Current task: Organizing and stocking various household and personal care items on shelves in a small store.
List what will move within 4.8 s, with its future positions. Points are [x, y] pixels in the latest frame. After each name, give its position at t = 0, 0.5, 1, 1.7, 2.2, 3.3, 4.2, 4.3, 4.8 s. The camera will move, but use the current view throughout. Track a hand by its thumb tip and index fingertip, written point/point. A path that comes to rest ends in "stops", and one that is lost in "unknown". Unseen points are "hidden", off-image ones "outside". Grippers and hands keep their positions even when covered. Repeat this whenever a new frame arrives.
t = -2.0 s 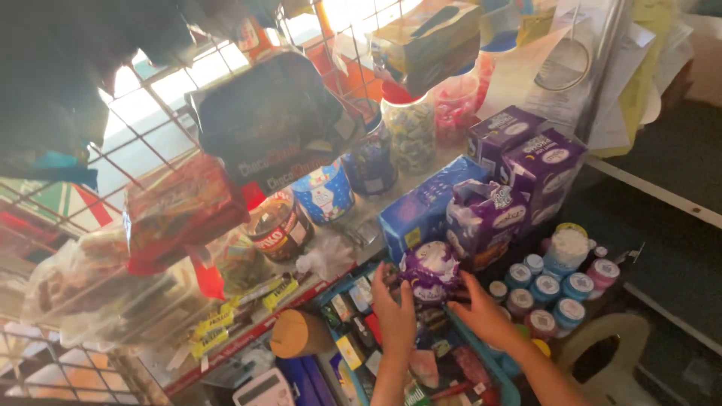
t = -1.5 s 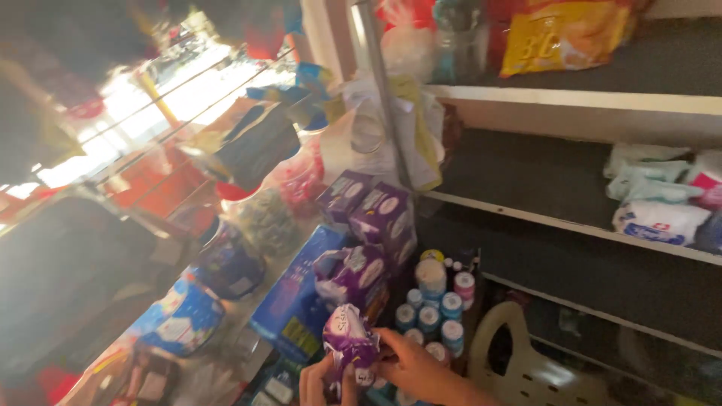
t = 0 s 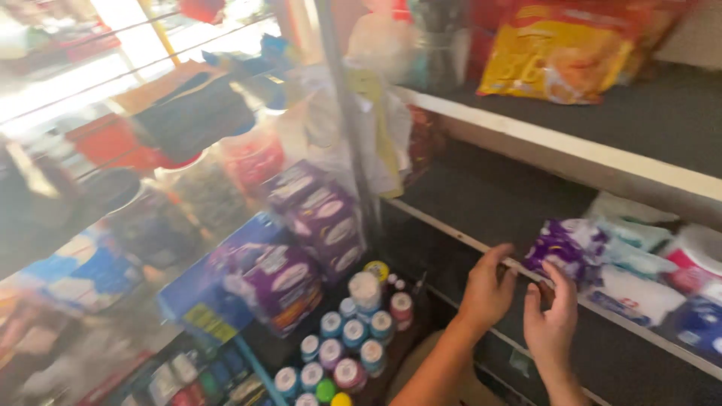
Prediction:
purple Sisters promo pack with orange label: [274, 284] [265, 288] [235, 309] [401, 281] [496, 214] [445, 177] stops
boxy purple Sisters pad pack: [328, 229] [328, 229] [328, 229] [328, 229] [328, 229] [328, 229] [401, 243] [462, 231] [522, 188]
left hand: [510, 271]/[505, 246] [252, 331]/[230, 321] [254, 347]/[225, 328] [383, 319]/[361, 286] [472, 248]/[455, 219] [347, 272]/[347, 259] [364, 294]/[340, 250] [423, 277]/[397, 228] [498, 211]/[485, 175]
right hand: [530, 286]/[548, 263] [307, 290]/[309, 263] [263, 331]/[271, 301] [424, 324]/[453, 292] [509, 274]/[532, 246] [388, 232]/[395, 209] [412, 269]/[441, 236] [465, 264]/[497, 239] [516, 223]/[559, 201]

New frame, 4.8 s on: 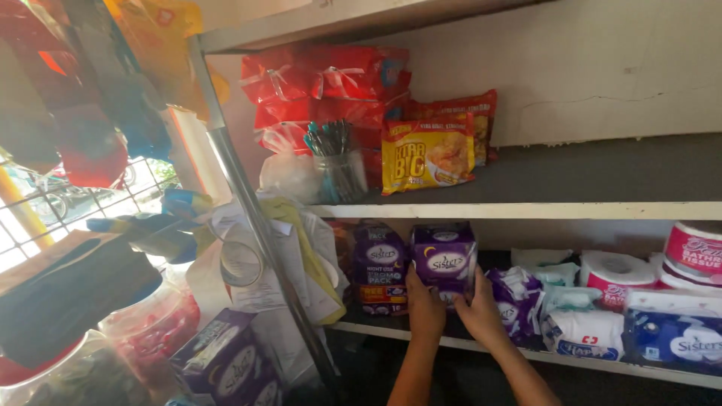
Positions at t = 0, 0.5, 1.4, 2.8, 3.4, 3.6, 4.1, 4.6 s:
purple Sisters promo pack with orange label: [380, 268] [380, 268] [380, 268] [380, 268] [380, 268] [380, 268] [380, 268] [384, 286]
boxy purple Sisters pad pack: [443, 262] [460, 250] [462, 256] [462, 256] hidden hidden hidden hidden
boxy purple Sisters pad pack: [229, 363] [229, 363] [229, 363] [459, 296] [461, 257] [457, 259] [446, 247] [446, 247]
left hand: [434, 289]/[410, 261] [450, 268]/[430, 241] outside [433, 339]/[404, 286] [448, 288]/[422, 249] [447, 286]/[424, 249] [407, 308]/[407, 303] [380, 310]/[362, 291]
right hand: [453, 295]/[476, 264] [465, 276]/[490, 250] [282, 353]/[305, 325] [476, 337]/[482, 309] [467, 291]/[484, 264] [465, 290]/[483, 261] [455, 300]/[460, 284] [391, 327]/[413, 290]

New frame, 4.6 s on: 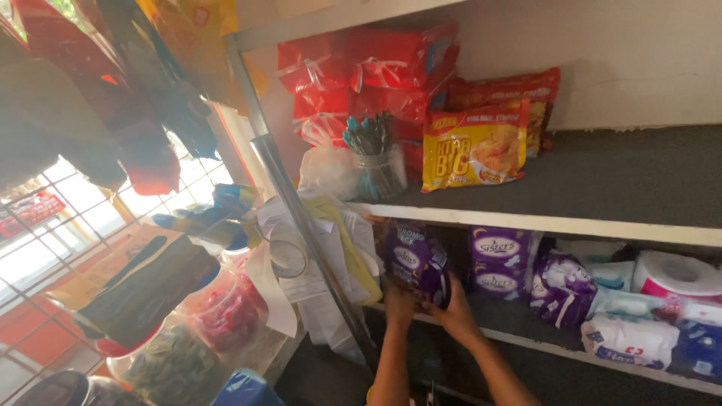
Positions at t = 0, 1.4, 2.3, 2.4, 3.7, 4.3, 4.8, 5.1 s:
purple Sisters promo pack with orange label: [415, 264] [498, 291] stops
blue Modess pad pack: [246, 390] [246, 390] [340, 360] [379, 330] [428, 272] stops
white and blue cotton bud tub: hidden outside outside outside outside outside [416, 404] [604, 222]
left hand: [410, 282]/[394, 263] outside outside outside/[324, 373] outside/[361, 400] outside outside [573, 266]/[583, 217]
right hand: [421, 301]/[445, 265] outside/[274, 384] [374, 308]/[385, 282] [409, 279]/[416, 260] [414, 392]/[402, 379] outside/[376, 394] outside/[432, 379] [600, 251]/[635, 199]

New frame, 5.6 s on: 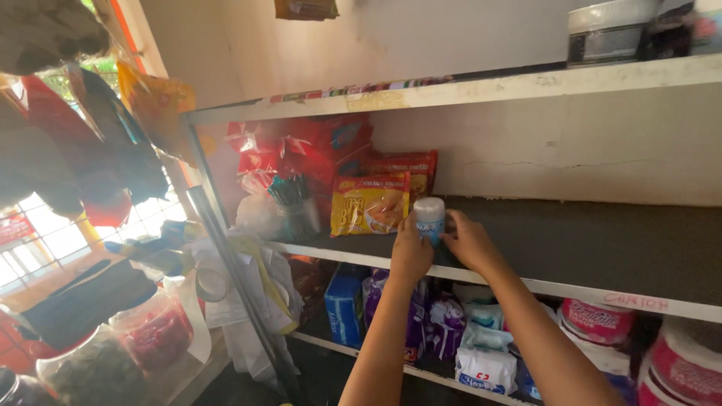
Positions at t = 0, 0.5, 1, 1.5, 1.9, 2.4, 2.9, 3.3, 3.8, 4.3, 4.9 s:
black cosmetic tube: outside outside outside outside outside [483, 218] [482, 199] [491, 198] [485, 204] stops
left hand: [424, 237]/[412, 209] [316, 379]/[327, 355] outside outside outside [483, 229]/[470, 217] [474, 219]/[468, 201] [474, 219]/[470, 210] [470, 258]/[461, 225] [302, 398]/[305, 383] outside
right hand: [441, 237]/[448, 212] [473, 231]/[471, 224] outside outside outside [496, 234]/[499, 207] [483, 220]/[493, 199] [492, 219]/[498, 202] [477, 221]/[473, 221] [317, 401]/[309, 391] outside

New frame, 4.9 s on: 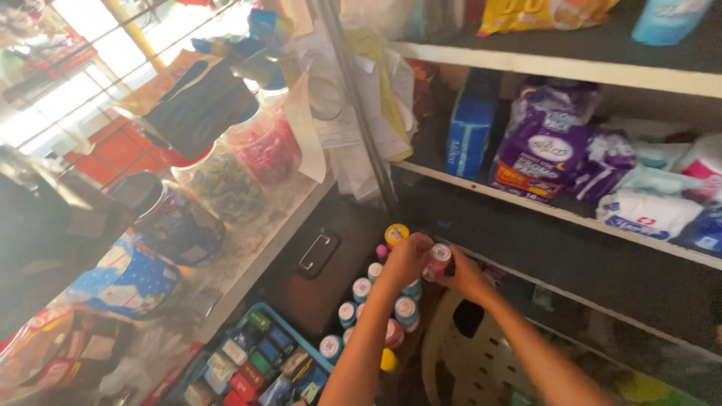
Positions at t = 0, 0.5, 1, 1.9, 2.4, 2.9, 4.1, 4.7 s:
pink baby powder bottle: [438, 261] outside outside hidden hidden hidden outside outside
blue baby powder bottle: [406, 282] [406, 282] [406, 282] [406, 282] [413, 281] [420, 279] outside outside
left hand: [429, 253]/[431, 246] outside outside outside [423, 267]/[424, 254] [418, 287]/[416, 259] outside outside
right hand: [432, 276]/[439, 252] outside outside unknown

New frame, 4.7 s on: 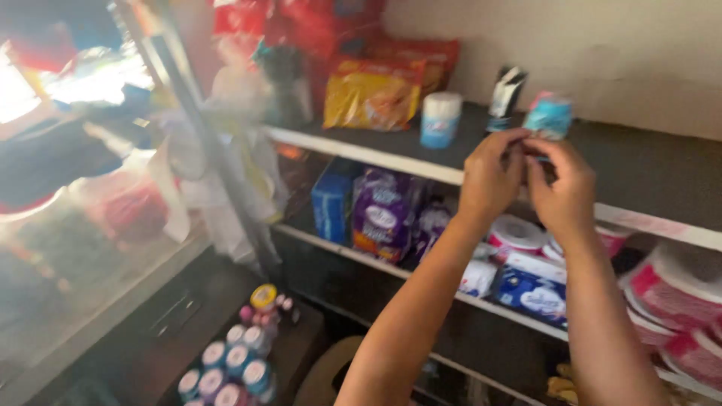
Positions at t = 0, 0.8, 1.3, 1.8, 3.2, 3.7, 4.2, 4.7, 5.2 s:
blue baby powder bottle: [257, 378] [244, 386] [282, 362] [490, 205] [541, 130] [544, 132] stops
pink baby powder bottle: [231, 397] hidden hidden hidden hidden hidden outside [286, 350] [537, 170]
left hand: [514, 146]/[517, 133] [237, 365]/[242, 357] [267, 367]/[278, 345] [472, 230]/[465, 198] [510, 167]/[511, 135] [262, 312]/[268, 299] outside/[202, 393] [283, 357]/[284, 338] [514, 190]/[506, 161]
right hand: [526, 163]/[526, 147] [251, 379]/[249, 356] [277, 373]/[290, 349] [480, 230]/[508, 198] [535, 157]/[539, 147] [282, 310]/[279, 298] outside/[225, 392] [289, 363]/[297, 333] [544, 177]/[560, 147]

